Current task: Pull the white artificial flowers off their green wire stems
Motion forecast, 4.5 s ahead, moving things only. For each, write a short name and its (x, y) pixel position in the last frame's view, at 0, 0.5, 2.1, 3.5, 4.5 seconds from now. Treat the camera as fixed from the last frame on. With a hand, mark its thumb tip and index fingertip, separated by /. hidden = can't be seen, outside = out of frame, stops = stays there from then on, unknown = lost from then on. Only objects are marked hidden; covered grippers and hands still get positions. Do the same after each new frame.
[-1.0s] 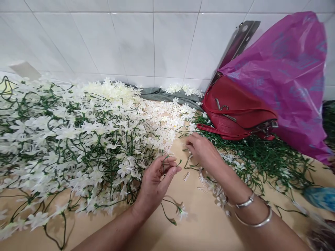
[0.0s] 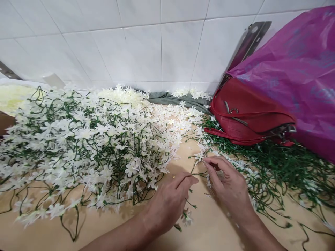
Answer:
green forked stem with white flower: (186, 206) (184, 225) (185, 209) stops
left hand: (182, 187)/(198, 182) (204, 205)/(202, 188) (192, 191)/(203, 191) (187, 183)/(192, 171) (179, 172)/(183, 169)
right hand: (208, 164)/(203, 162) (206, 166)/(202, 164) (195, 125)/(197, 122) (226, 163)/(220, 154) (211, 162)/(207, 162)

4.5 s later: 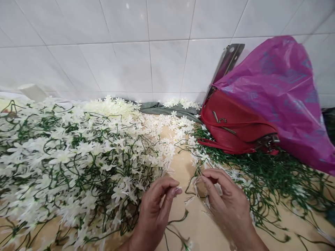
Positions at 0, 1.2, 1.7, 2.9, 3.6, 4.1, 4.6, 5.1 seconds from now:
small white artificial flower: hidden hidden hidden hidden hidden hidden (203, 169) (196, 165)
left hand: (173, 190)/(178, 187) (181, 200)/(191, 202) (183, 202)/(188, 197) (182, 197)/(186, 183) (193, 168)/(196, 167) (191, 166)/(196, 166) (200, 171)/(203, 169) (189, 164)/(191, 168)
right hand: (205, 176)/(201, 177) (196, 185)/(188, 183) (198, 183)/(197, 188) (197, 184)/(198, 187) outside (216, 179)/(219, 180) (217, 161)/(216, 160) (205, 171)/(204, 172)

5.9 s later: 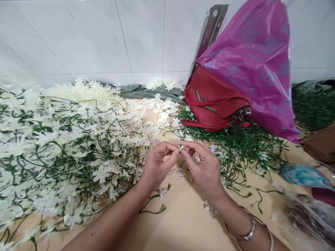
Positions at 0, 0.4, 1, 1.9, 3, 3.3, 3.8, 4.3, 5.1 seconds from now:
green forked stem with white flower: (154, 200) (154, 200) (154, 200) (151, 193) (160, 194) (153, 195) (157, 193) (159, 190) (161, 189)
small white artificial flower: (181, 148) (184, 145) (183, 147) (184, 147) (183, 177) (174, 168) (168, 172) (165, 172) (164, 172)
left hand: (179, 151)/(179, 153) (173, 148)/(172, 139) (176, 149)/(181, 145) (153, 178)/(156, 172) (165, 176)/(167, 173) (162, 171)/(162, 172) (164, 173)/(165, 174) (162, 171)/(164, 178) (163, 172)/(165, 181)
right hand: (184, 149)/(180, 144) (187, 145)/(185, 148) (182, 148)/(184, 147) (182, 148)/(183, 148) (181, 171)/(181, 173) (172, 165)/(173, 165) (166, 170)/(168, 171) (162, 171)/(167, 174) (162, 169)/(168, 173)

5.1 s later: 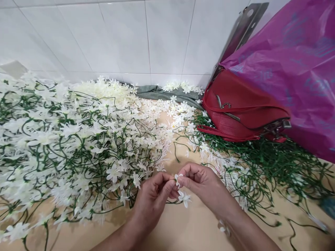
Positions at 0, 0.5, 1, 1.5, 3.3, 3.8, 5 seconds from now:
green forked stem with white flower: (174, 199) (176, 199) (177, 202) (177, 203) hidden hidden (178, 157)
small white artificial flower: (177, 180) (177, 181) (179, 180) (180, 182) hidden hidden (175, 156)
left hand: (176, 180)/(177, 189) (175, 181)/(176, 191) (174, 181)/(175, 191) (175, 183)/(176, 192) outside/(197, 193) (173, 195)/(180, 178) (166, 179)/(166, 160)
right hand: (176, 177)/(181, 182) (174, 177)/(181, 182) (178, 177)/(183, 180) (177, 181)/(182, 184) (197, 250)/(187, 218) (195, 160)/(187, 157) (192, 154)/(197, 164)

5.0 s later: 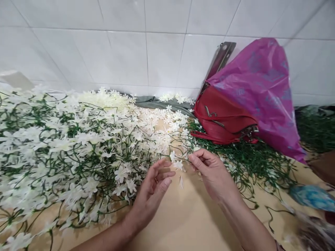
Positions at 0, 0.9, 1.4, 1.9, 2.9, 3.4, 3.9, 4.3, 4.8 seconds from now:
green forked stem with white flower: (177, 158) (155, 156) hidden hidden hidden hidden hidden hidden hidden
small white artificial flower: (174, 157) (168, 161) hidden hidden hidden hidden hidden hidden hidden
bare green forked wire stem: (183, 151) (187, 168) (182, 170) (179, 216) stops
left hand: (168, 177)/(166, 161) (147, 162)/(148, 161) (133, 170)/(139, 167) (172, 200)/(181, 186) (173, 197)/(180, 193) (173, 195)/(179, 191) (167, 183)/(168, 179) (167, 186)/(169, 185) (169, 182)/(168, 182)
right hand: (188, 154)/(192, 163) (193, 165)/(197, 173) (189, 167)/(194, 172) (180, 180)/(182, 186) (192, 162)/(188, 160) (187, 164)/(182, 161) (174, 186)/(164, 177) (207, 159)/(200, 157) (190, 168)/(185, 169)

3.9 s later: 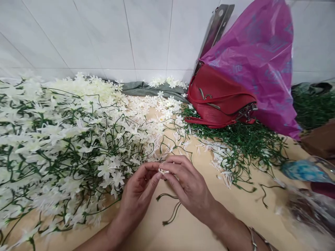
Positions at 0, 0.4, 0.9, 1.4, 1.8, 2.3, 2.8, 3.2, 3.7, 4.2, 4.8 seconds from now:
left hand: (160, 173)/(162, 169) (161, 176)/(163, 175) (162, 173)/(162, 172) (161, 173)/(160, 173) (160, 170)/(160, 172) (162, 171)/(161, 171) (161, 170)/(163, 168) (162, 170)/(160, 174) (162, 171)/(158, 178) (162, 170)/(158, 165) (162, 171)/(160, 166)
right hand: (168, 175)/(156, 168) (203, 144)/(195, 143) (184, 155)/(180, 157) (177, 159)/(176, 157) (182, 155)/(180, 155) (165, 170)/(164, 174) (166, 169)/(168, 174) (168, 170)/(168, 176) (199, 146)/(197, 147) (195, 156)/(194, 162) (166, 174)/(170, 173)

